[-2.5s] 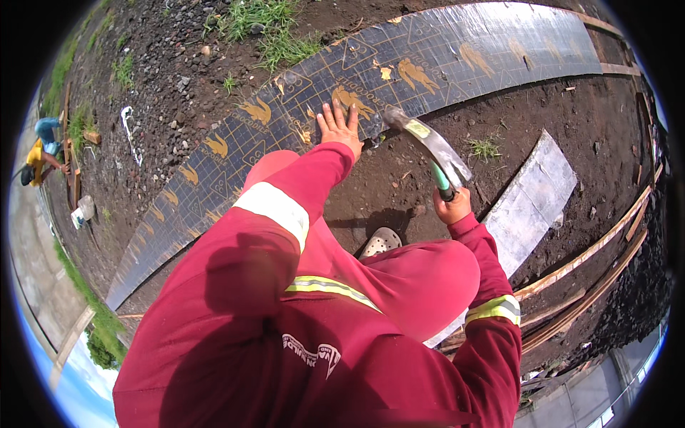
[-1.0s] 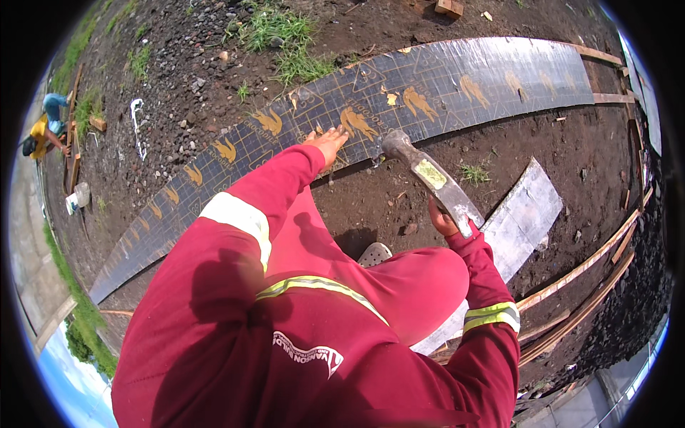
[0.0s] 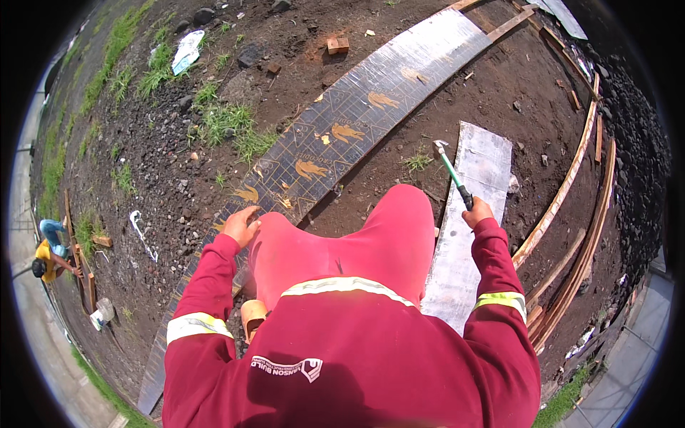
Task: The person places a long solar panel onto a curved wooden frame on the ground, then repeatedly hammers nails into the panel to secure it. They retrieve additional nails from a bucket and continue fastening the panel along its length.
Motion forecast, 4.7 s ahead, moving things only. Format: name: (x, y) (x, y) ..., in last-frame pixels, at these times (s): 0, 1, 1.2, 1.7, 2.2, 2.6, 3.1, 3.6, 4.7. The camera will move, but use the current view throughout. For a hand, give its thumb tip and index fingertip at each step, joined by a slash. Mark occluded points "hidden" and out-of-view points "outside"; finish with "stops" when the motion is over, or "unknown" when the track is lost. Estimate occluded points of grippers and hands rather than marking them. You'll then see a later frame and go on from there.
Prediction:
claw hammer with green and black handle: (454, 175) (461, 175) (464, 178) (469, 184) (473, 189) (477, 189) (473, 198) (436, 174) (394, 159)
left hand: (258, 224)/(256, 209) (257, 287)/(256, 288) (257, 287)/(254, 286) (260, 302)/(256, 301) (259, 290)/(251, 293) (266, 287)/(260, 293) (256, 291)/(252, 282) (359, 132)/(358, 131) (363, 142)/(363, 138)
right hand: (465, 211)/(470, 207) (475, 188)/(474, 183) (477, 193)/(476, 185) (480, 205)/(481, 192) (482, 213)/(484, 198) (481, 212)/(486, 206) (468, 231)/(470, 234) (435, 214)/(441, 216) (404, 198)/(412, 200)

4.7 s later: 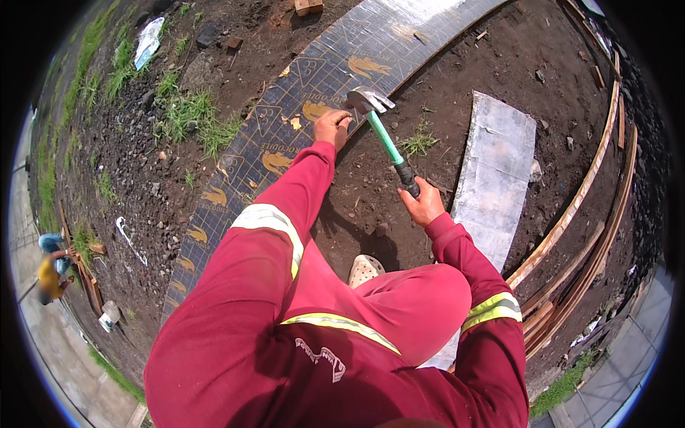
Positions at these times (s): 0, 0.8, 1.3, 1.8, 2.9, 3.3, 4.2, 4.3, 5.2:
claw hammer with green and black handle: (386, 141) (414, 118) (405, 118) (409, 128) (394, 142) (398, 138) (509, 178) stops
left hand: (347, 120)/(348, 115) (337, 143)/(312, 114) unknown
right hand: (400, 191)/(411, 193) (416, 175)/(422, 173) (418, 170)/(424, 168) (425, 177)/(429, 177) (419, 178)/(424, 172) (426, 181)/(431, 169) (523, 200)/(526, 193) stops

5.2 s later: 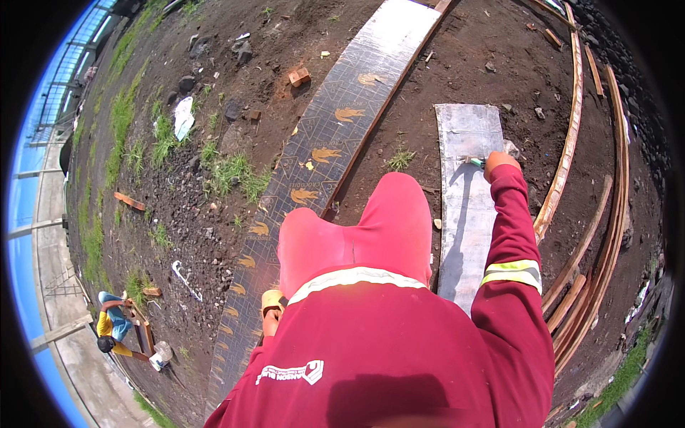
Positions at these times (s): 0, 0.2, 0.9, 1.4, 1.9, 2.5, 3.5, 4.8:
claw hammer with green and black handle: (475, 162) (482, 166) (486, 181) (435, 156) (400, 134) (403, 121) (402, 132) (459, 140)
left hand: (281, 311)/(279, 312) (268, 317)/(266, 313) (352, 126)/(351, 124) (374, 116)/(373, 114) (375, 119)/(375, 116) (354, 129)/(348, 118) (355, 128)/(352, 120) (345, 140)/(342, 127)
right hand: (494, 169)/(495, 166) (497, 186)/(502, 179) (478, 223)/(483, 222) (436, 202)/(442, 205) (407, 173)/(415, 175) (412, 162)/(419, 163) (415, 161)/(420, 162) (483, 163)/(484, 152)

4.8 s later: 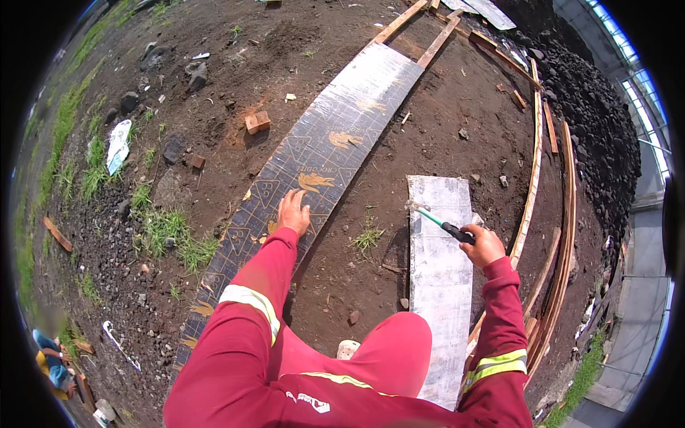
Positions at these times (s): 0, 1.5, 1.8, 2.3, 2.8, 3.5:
claw hammer with green and black handle: (437, 220) hidden (442, 221) (432, 231) stops
left hand: (304, 208)/(302, 193) (270, 393)/(262, 387) (269, 389)/(266, 391) (246, 373)/(243, 373) (237, 367)/(235, 369) (242, 402)/(239, 392)
right hand: (461, 247)/(462, 234) (430, 202)/(435, 188) (448, 219)/(457, 205) (450, 223)/(451, 214) stops

